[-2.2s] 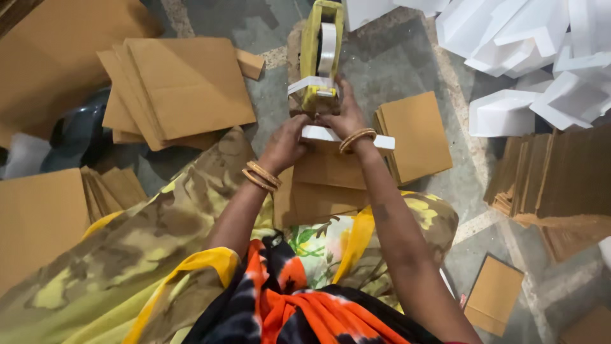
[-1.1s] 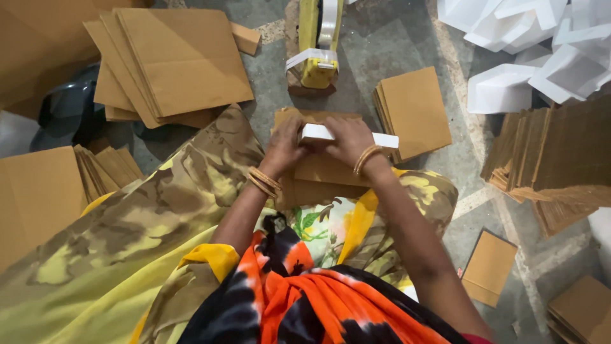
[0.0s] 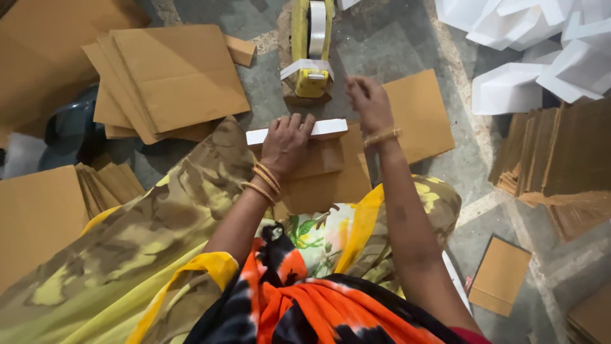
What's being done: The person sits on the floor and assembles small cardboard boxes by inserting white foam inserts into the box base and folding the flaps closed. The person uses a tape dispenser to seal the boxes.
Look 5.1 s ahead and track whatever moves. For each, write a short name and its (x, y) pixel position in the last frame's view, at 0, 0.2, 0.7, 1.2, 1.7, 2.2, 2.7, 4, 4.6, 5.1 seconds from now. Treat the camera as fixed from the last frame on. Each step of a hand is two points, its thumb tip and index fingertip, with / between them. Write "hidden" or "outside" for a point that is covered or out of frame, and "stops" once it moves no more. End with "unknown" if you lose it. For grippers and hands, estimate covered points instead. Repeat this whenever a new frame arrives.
white foam corner with taped cardboard: (300, 148) (299, 150) (289, 131) (290, 133) (291, 135) (303, 158) (304, 163) (341, 137) (343, 144) (342, 145)
left hand: (306, 136)/(310, 119) (305, 134)/(310, 118) (296, 119)/(299, 100) (300, 127)/(301, 102) (301, 128)/(302, 100) (310, 147)/(319, 135) (314, 156)/(322, 145) (306, 128)/(306, 113) (311, 140)/(310, 122) (306, 141)/(312, 116)
right hand: (351, 83)/(348, 82) (325, 60)/(322, 70) (322, 129)/(322, 131) (324, 133)/(341, 110) (319, 93)/(327, 62) (341, 140)/(351, 109) (339, 144)/(338, 128) (312, 142)/(309, 141) (338, 130)/(340, 131) (311, 101)/(325, 62)

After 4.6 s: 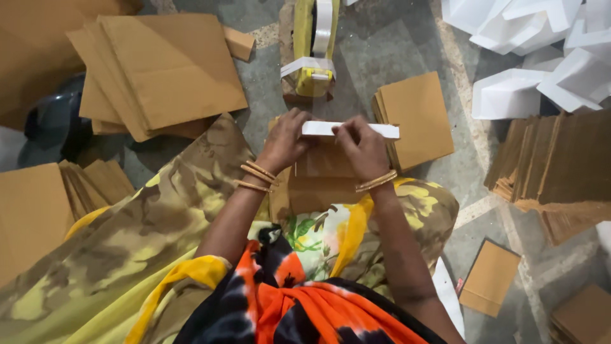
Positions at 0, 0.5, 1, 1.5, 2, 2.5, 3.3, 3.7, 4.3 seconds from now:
white foam corner with taped cardboard: (344, 145) (344, 147) (343, 155) (343, 156) (343, 156) (289, 126) hidden hidden hidden
large creased cardboard sheet: (317, 186) (317, 186) (317, 186) (317, 186) (317, 186) (317, 186) (321, 162) (312, 160) (312, 143)
left hand: (312, 140)/(311, 122) (306, 141)/(313, 115) (308, 155)/(312, 133) (312, 159)/(319, 133) (310, 158)/(306, 136) (258, 158)/(249, 143) (312, 196)/(307, 143) (296, 223)/(308, 177) (275, 180)/(295, 150)
right hand: (339, 130)/(341, 131) (312, 100)/(327, 60) (311, 118)/(311, 93) (313, 122)/(311, 104) (327, 112)/(334, 98) (374, 141)/(384, 117) (404, 130)/(435, 116) (339, 157)/(353, 147) (352, 140)/(369, 127)

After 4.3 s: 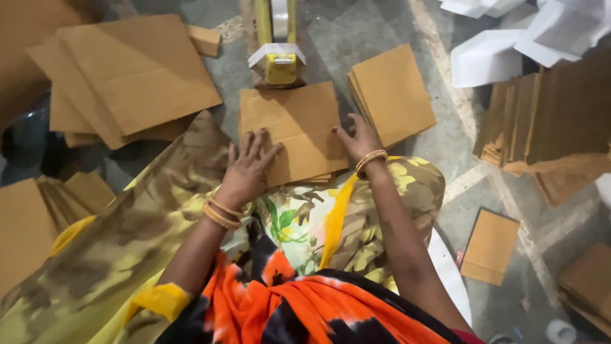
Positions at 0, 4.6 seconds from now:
large creased cardboard sheet: (292, 134) (330, 232)
left hand: (262, 176)/(279, 144) outside
right hand: (337, 128)/(354, 114) outside

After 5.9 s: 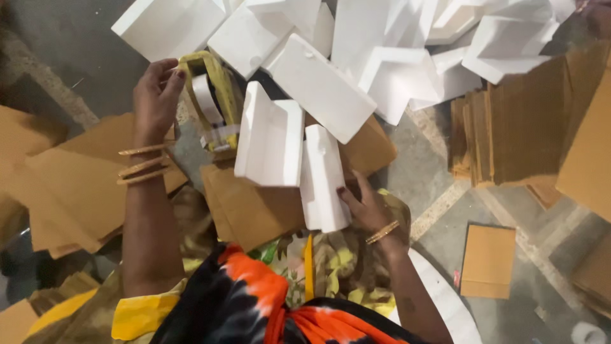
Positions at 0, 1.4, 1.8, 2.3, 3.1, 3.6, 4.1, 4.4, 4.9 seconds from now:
yellow tape dispenser: (212, 103) (258, 60) (251, 45) (251, 33) (257, 54) stops
white foam corner insert: (270, 139) (270, 139) (270, 139) (317, 48) (311, 130) (333, 117) (286, 158) (281, 159) (284, 169)
white foam corner insert: (325, 179) (374, 117) (392, 101) (467, 25) (443, 60) stops
large creased cardboard sheet: (256, 205) (256, 205) (256, 205) (256, 205) (256, 205) (268, 154) (266, 136) (271, 129) (273, 114)
left hand: (181, 72)/(175, 62) (256, 122)/(254, 100) (265, 94)/(261, 95) (294, 65)/(290, 16) (321, 197)/(331, 182) (245, 163)/(236, 151) (234, 131)/(228, 119) (248, 127)/(241, 118) (286, 170)/(271, 137)
right hand: (341, 192)/(353, 172) (397, 118)/(404, 82) (425, 107)/(434, 76) (497, 45)/(554, 6) (347, 146)/(352, 115) (347, 147)/(342, 123) (311, 147)/(298, 128) (306, 149)/(295, 129) (309, 154)/(297, 130)

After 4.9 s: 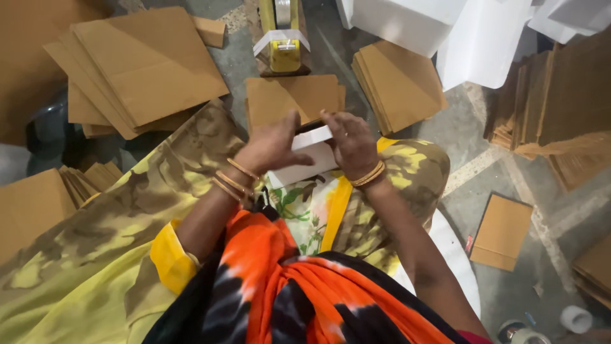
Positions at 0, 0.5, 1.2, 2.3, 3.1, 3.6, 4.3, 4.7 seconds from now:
white foam corner insert: (305, 155) (298, 121) (302, 128) (302, 128) (301, 126) (299, 124) (303, 112) (302, 112)
small cardboard sheet: (403, 84) (403, 84) (404, 84) (405, 83) (403, 81) (365, 74) (297, 141) (303, 138)
left hand: (309, 153)/(296, 117) (280, 119)/(288, 97) (292, 124)/(293, 102) (292, 125)/(294, 99) (295, 122)/(292, 100) (296, 117)/(286, 103) (297, 130)/(293, 106) (286, 122)/(288, 105)
right hand: (335, 137)/(324, 109) (323, 118)/(339, 84) (396, 104)/(437, 69) (380, 103)/(430, 61) (399, 93)/(399, 79) (376, 121)/(373, 101) (313, 166)/(305, 145) (373, 108)/(367, 94)

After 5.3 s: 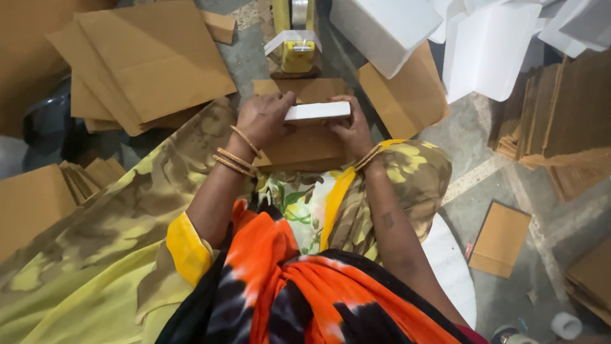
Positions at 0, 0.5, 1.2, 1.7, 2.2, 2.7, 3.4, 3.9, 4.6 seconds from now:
white foam corner insert: (304, 113) (298, 115) (286, 104) (285, 108) (284, 100) (287, 98) (280, 101) (295, 124) (294, 120)
large creased cardboard sheet: (304, 92) (299, 100) (294, 90) hidden hidden hidden hidden (313, 118) hidden
small cardboard sheet: (302, 143) (298, 144) (290, 134) (292, 135) (293, 129) (299, 128) (293, 130) (304, 151) (302, 149)
left hand: (292, 127)/(291, 101) (275, 132)/(257, 93) (268, 119)/(261, 98) (283, 111)/(282, 102) (284, 104)/(285, 95) (285, 106)/(283, 94) (281, 108)/(282, 95) (295, 128)/(295, 113) (297, 125)/(297, 109)
right hand: (329, 125)/(334, 101) (328, 130)/(332, 103) (312, 116)/(325, 96) (339, 94)/(332, 81) (314, 68)/(315, 72) (336, 109)/(338, 103) (310, 69)/(318, 36) (325, 112)/(334, 73) (323, 135)/(327, 114)

